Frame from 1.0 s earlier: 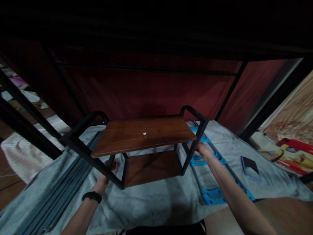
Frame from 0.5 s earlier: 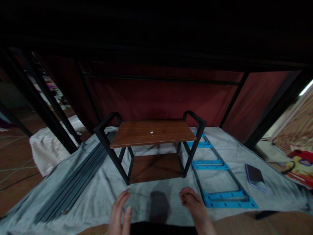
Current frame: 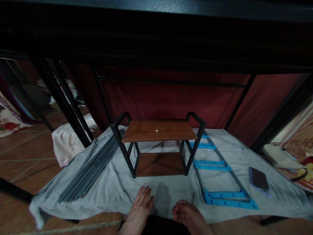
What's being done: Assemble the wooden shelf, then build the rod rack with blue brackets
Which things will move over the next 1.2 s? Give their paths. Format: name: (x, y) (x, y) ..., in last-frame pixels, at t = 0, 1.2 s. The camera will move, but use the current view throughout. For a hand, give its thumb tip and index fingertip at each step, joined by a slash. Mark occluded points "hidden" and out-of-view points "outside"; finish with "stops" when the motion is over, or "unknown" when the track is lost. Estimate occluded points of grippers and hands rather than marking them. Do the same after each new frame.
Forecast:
right hand: (178, 204)/(176, 210) (171, 214)/(166, 200)

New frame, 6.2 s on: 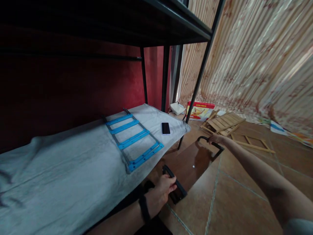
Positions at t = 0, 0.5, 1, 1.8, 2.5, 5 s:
wooden shelf with black metal frame: (190, 167) (180, 162) (178, 159) (178, 160) (176, 159) hidden
ladder-like side frame with blue brackets: (133, 137) (133, 137) (133, 137) (133, 137) (133, 137) (104, 163)
left hand: (178, 178)/(174, 177) (176, 180)/(173, 178) (176, 171)/(172, 169) (174, 173)/(171, 173) (156, 174)/(156, 183) outside

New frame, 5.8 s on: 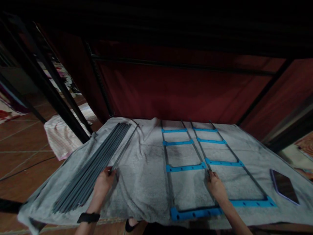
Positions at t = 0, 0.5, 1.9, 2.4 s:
gray metal rod: (124, 149) (142, 148) (149, 88) (154, 86)
left hand: (115, 171)/(114, 169) (145, 151)/(145, 155) (165, 123)/(165, 129) (167, 125)/(166, 131)
right hand: (210, 178)/(208, 172) (209, 180)/(207, 172) (189, 177)/(186, 175) (188, 178)/(186, 175)

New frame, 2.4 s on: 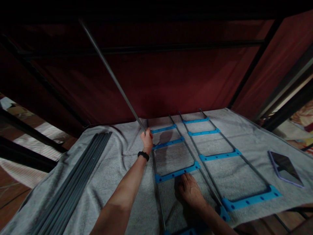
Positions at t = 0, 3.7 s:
gray metal rod: (116, 82) (148, 94)
left hand: (149, 128)/(149, 136) (119, 147)/(122, 157)

